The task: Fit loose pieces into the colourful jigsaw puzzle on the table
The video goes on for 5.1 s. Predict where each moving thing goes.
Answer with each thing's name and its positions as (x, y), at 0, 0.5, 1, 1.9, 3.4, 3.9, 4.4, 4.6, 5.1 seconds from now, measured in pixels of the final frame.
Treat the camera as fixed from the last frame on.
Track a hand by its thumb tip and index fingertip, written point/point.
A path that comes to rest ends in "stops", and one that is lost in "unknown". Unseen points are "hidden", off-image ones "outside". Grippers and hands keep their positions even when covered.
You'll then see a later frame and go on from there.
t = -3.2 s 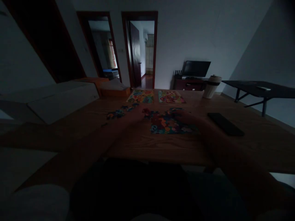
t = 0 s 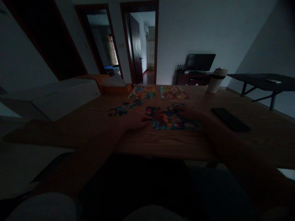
right hand: (177, 113)/(173, 109) (177, 113)/(173, 109) (177, 113)/(173, 109) (170, 113)/(168, 108) (153, 130)/(150, 119) (177, 99)/(173, 98) (174, 104)/(171, 106) stops

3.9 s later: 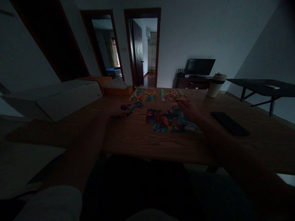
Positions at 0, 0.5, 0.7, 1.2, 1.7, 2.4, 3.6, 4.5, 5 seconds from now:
teal and blue jigsaw piece: (128, 113) (128, 113) (128, 113) (127, 113) (132, 110) (148, 117) (155, 110) (157, 111) (161, 111)
left hand: (130, 112)/(130, 110) (128, 105)/(127, 104) (123, 103)/(123, 102) (132, 112)/(129, 108) (137, 112)/(136, 111) (150, 126)/(153, 118) (156, 115)/(158, 114) (158, 114)/(160, 111) (157, 112)/(160, 112)
right hand: (178, 102)/(174, 101) (174, 107)/(172, 109) (174, 108)/(172, 109) (174, 109)/(171, 111) (173, 110)/(171, 112) (172, 110)/(171, 112) (172, 110)/(172, 114) (171, 110)/(171, 114) (169, 113)/(167, 113)

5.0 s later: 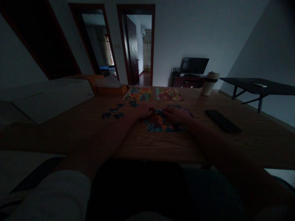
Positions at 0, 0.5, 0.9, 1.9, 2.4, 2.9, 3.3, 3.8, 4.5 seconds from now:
teal and blue jigsaw piece: (155, 110) (158, 110) (158, 110) (159, 111) (159, 111) (164, 111) stops
right hand: (164, 112)/(161, 112) (162, 113)/(160, 111) (163, 114)/(161, 112) (167, 110)/(162, 110) (166, 114)/(161, 112) (167, 119)/(166, 120) (168, 122)/(164, 116) (167, 123)/(167, 121) (168, 122)/(165, 121)

